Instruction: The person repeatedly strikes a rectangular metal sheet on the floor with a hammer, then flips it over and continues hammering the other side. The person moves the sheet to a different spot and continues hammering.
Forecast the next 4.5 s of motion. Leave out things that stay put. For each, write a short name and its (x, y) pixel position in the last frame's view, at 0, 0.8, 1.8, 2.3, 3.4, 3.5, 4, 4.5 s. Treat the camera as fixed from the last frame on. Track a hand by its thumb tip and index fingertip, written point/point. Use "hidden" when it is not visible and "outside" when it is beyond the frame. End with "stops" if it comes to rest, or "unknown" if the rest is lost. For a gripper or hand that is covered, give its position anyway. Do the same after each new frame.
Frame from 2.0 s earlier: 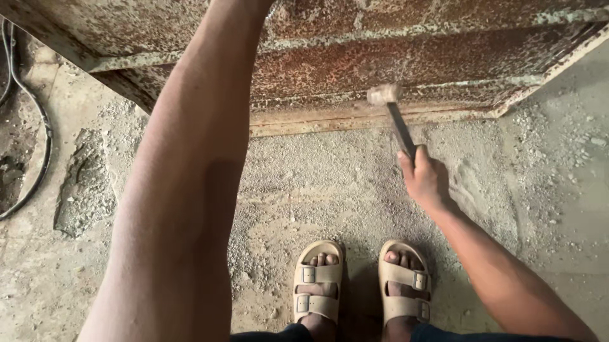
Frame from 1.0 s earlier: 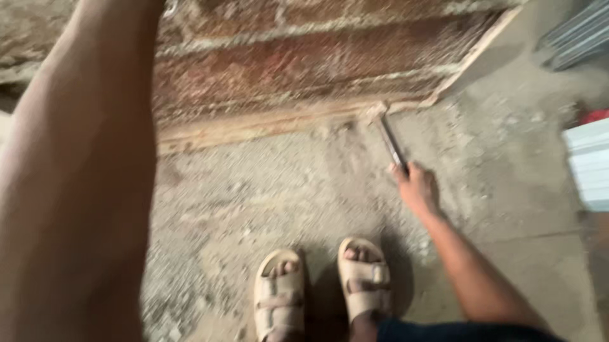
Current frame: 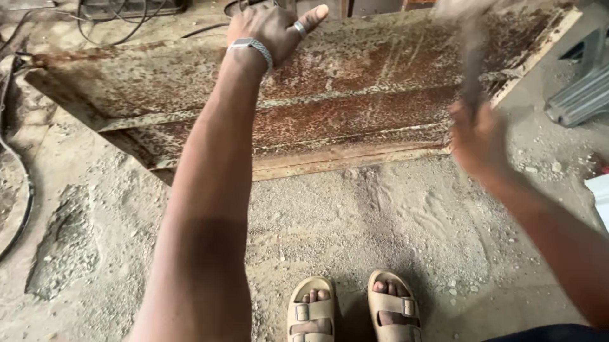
metal-handled hammer: (472, 57) (370, 108) (563, 119) (557, 77) (509, 151) (510, 136) (436, 106) (472, 60)
rusty rectangular metal sheet: (295, 100) (308, 99) (331, 87) (327, 93) (313, 96) (309, 94) (295, 93) (321, 92)
left hand: (318, 19)/(285, 48) (334, 9)/(296, 49) (322, 40)/(286, 52) (323, 44)/(281, 60) (322, 51)/(296, 34) (321, 50)/(296, 33) (326, 24)/(299, 24) (315, 28)/(311, 28)
right hand: (454, 103)/(459, 116) (393, 145)/(407, 149) (578, 151)/(606, 139) (556, 114)/(580, 116) (498, 162)/(502, 175) (497, 164)/(500, 175) (427, 144)/(441, 160) (447, 101)/(454, 109)

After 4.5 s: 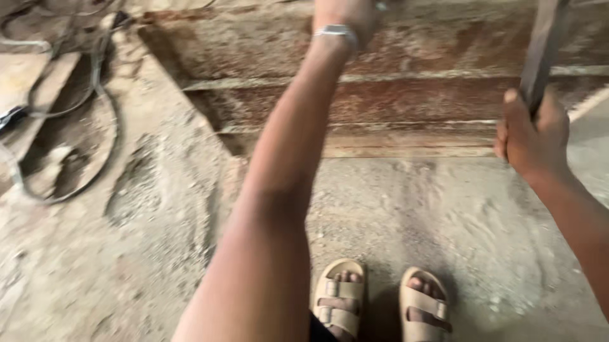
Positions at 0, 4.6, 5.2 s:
metal-handled hammer: (540, 52) (553, 132) (513, 154)
rusty rectangular metal sheet: (371, 81) (364, 93) (368, 86)
left hand: (373, 15)/(370, 15) (383, 16)/(356, 36) (405, 18)/(352, 38)
right hand: (505, 94)/(512, 105) (514, 173)/(517, 189) (485, 187)/(486, 201)

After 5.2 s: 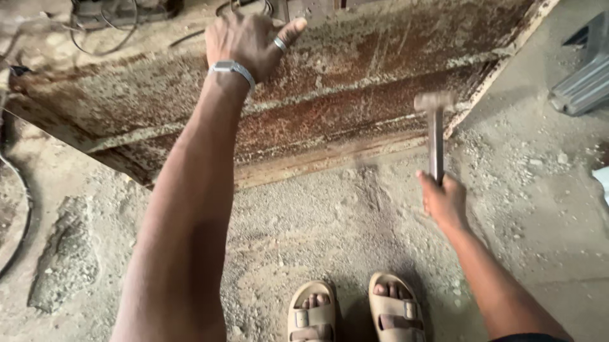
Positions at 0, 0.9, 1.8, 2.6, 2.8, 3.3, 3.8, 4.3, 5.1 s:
metal-handled hammer: (436, 141) (438, 66) (362, 106) (354, 170) (357, 59) (340, 69) (350, 90) (358, 109) (347, 169)
rusty rectangular metal sheet: (285, 100) (274, 106) (291, 101) (300, 100) (294, 99) (280, 105) (278, 108) (302, 99) (297, 88)
left hand: (304, 29)/(259, 53) (292, 17)/(271, 40) outside/(263, 53) outside/(262, 18) outside/(261, 28) outside/(263, 48) (292, 0)/(261, 55) (305, 2)/(275, 35) outside/(279, 27)
right hand: (418, 176)/(422, 188) (432, 102)/(421, 126) (376, 126)/(385, 143) (386, 107)/(410, 110) (413, 58)/(422, 64) (397, 55)/(412, 53) (405, 46)/(419, 46) (413, 68)/(418, 61) (370, 135)/(368, 128)

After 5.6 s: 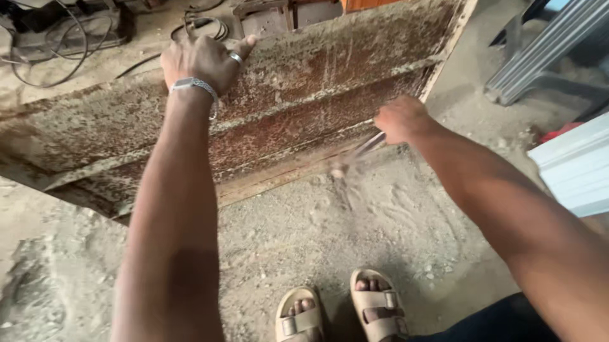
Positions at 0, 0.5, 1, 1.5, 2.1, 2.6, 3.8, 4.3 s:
metal-handled hammer: (362, 151) (399, 149) (453, 99) outside outside (486, 148) hidden hidden
rusty rectangular metal sheet: (247, 119) (266, 115) (277, 104) (276, 104) (266, 112) (269, 117) (242, 121) (249, 121)
left hand: (258, 44)/(220, 81) (250, 50)/(218, 75) (251, 50)/(221, 70) (253, 51)/(224, 70) (250, 56)/(223, 74) (251, 58)/(231, 70) (246, 80)/(214, 69) (233, 71)/(219, 61)
right hand: (394, 139)/(399, 133) (432, 143)/(432, 136) (494, 108)/(496, 101) outside outside/(547, 21) (517, 128)/(522, 126) unknown

